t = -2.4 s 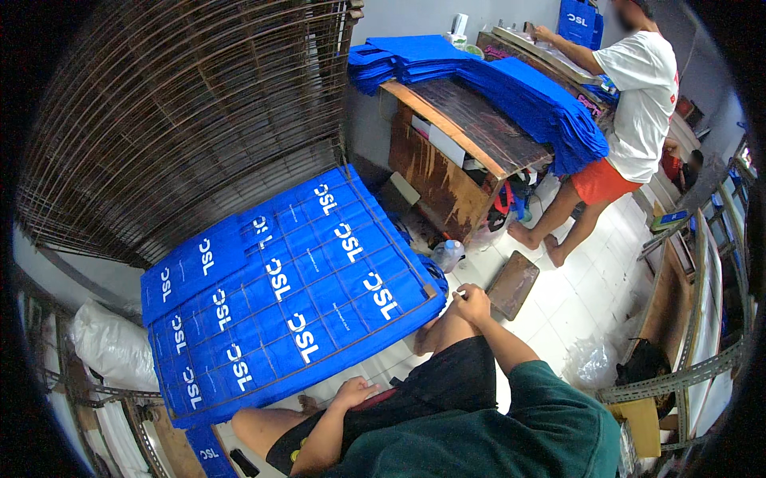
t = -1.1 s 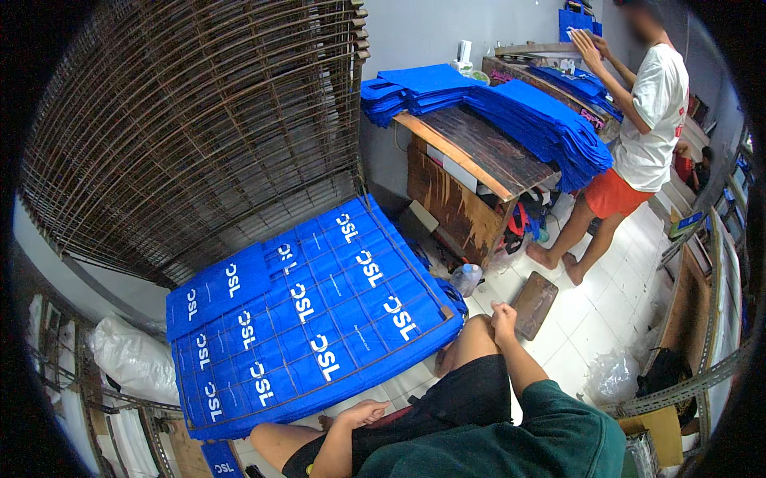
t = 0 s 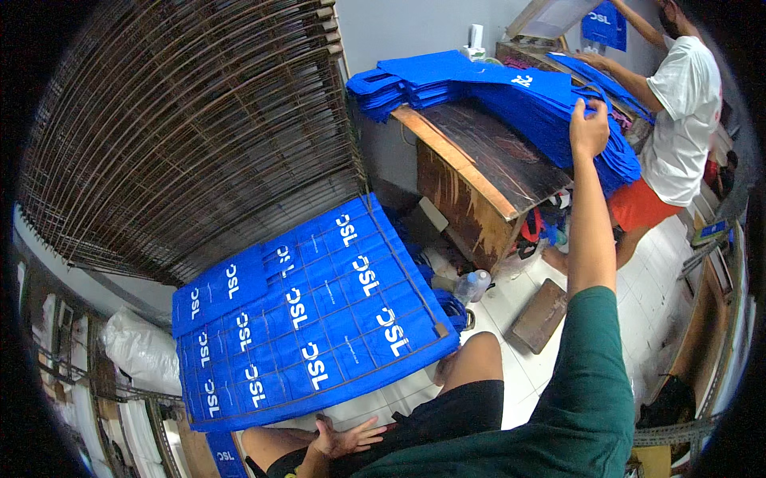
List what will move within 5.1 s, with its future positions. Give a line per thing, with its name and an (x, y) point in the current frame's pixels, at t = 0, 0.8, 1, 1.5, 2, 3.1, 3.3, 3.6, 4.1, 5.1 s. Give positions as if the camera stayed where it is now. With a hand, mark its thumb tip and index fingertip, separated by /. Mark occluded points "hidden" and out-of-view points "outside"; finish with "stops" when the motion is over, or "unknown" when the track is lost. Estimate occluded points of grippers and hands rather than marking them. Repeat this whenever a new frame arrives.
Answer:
blue tote bag with white logo: (517, 81) (488, 73) (477, 79) (240, 327) (266, 389) (245, 356) (231, 302) (260, 265) (273, 260) (276, 256)
left hand: (317, 420)/(379, 420) (323, 427)/(363, 420) (301, 413)/(341, 406) (249, 348)/(305, 341) (255, 390)/(238, 353) (234, 370)/(233, 345) (225, 319)/(215, 294) (241, 349)/(235, 342) (291, 405)/(290, 393) (296, 407)/(294, 395)
right hand: (579, 101)/(587, 105) (499, 91)/(511, 85) (505, 80)/(501, 72) (405, 274)/(393, 268) (375, 362)/(366, 361) (336, 297)/(332, 277) (325, 252)/(326, 239) (325, 246)/(330, 230) (332, 243)/(338, 230) (356, 232)/(372, 232)

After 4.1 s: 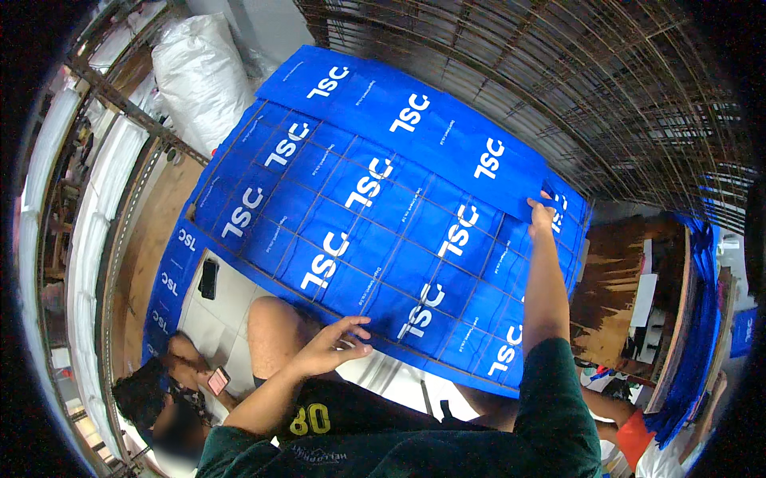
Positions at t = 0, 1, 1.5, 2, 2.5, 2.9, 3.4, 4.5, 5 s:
blue tote bag with white logo: hidden hidden hidden (713, 368) (711, 361) (711, 371) hidden (606, 285) (550, 211)
left hand: (369, 352)/(368, 323) (368, 352)/(369, 325) (366, 347)/(367, 327) (360, 333)/(360, 321) (346, 333)/(342, 327) (366, 350)/(356, 340) (530, 378)/(529, 367) (556, 263)/(555, 215) (500, 196)/(503, 191)
right hand: (527, 200)/(538, 193) (554, 223)/(554, 231) (557, 230)/(570, 230) (686, 407)/(686, 409) (706, 372)/(705, 373) (697, 388)/(702, 386) unknown

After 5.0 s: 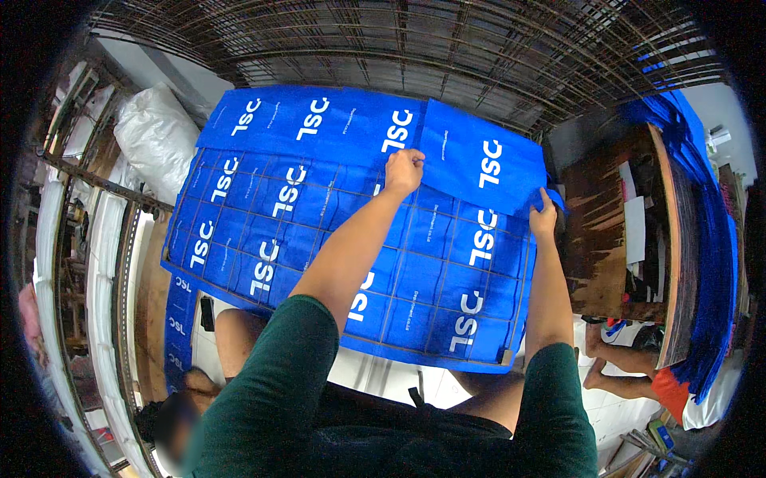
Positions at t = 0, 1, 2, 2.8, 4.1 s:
blue tote bag with white logo: hidden hidden hidden (725, 271) (195, 147)
left hand: (419, 164)/(421, 158) (421, 164)/(423, 155) (389, 400)/(391, 356) (396, 423)/(401, 388) (156, 151)/(137, 125)
right hand: (532, 206)/(542, 186) (542, 194)/(552, 183) (729, 355)/(726, 348) (728, 332)/(727, 324) (330, 199)/(330, 187)

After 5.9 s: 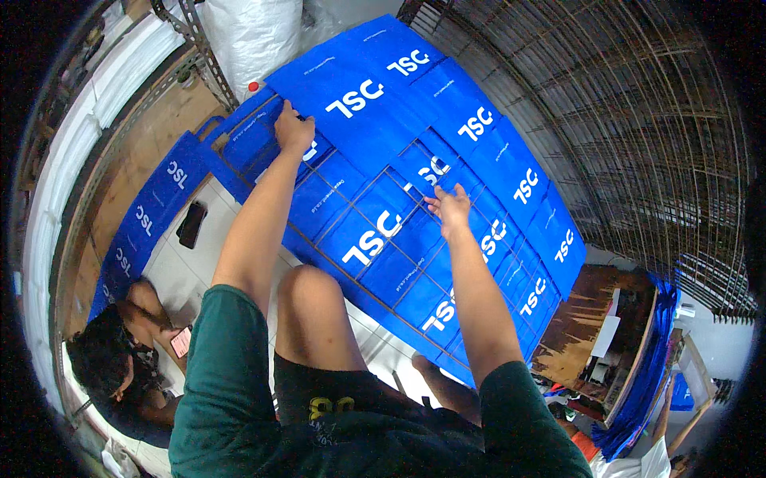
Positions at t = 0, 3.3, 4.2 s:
blue tote bag with white logo: (349, 104) (366, 110) (366, 110)
left hand: (310, 118)/(284, 101) (382, 356)/(385, 320) (365, 348)/(371, 316)

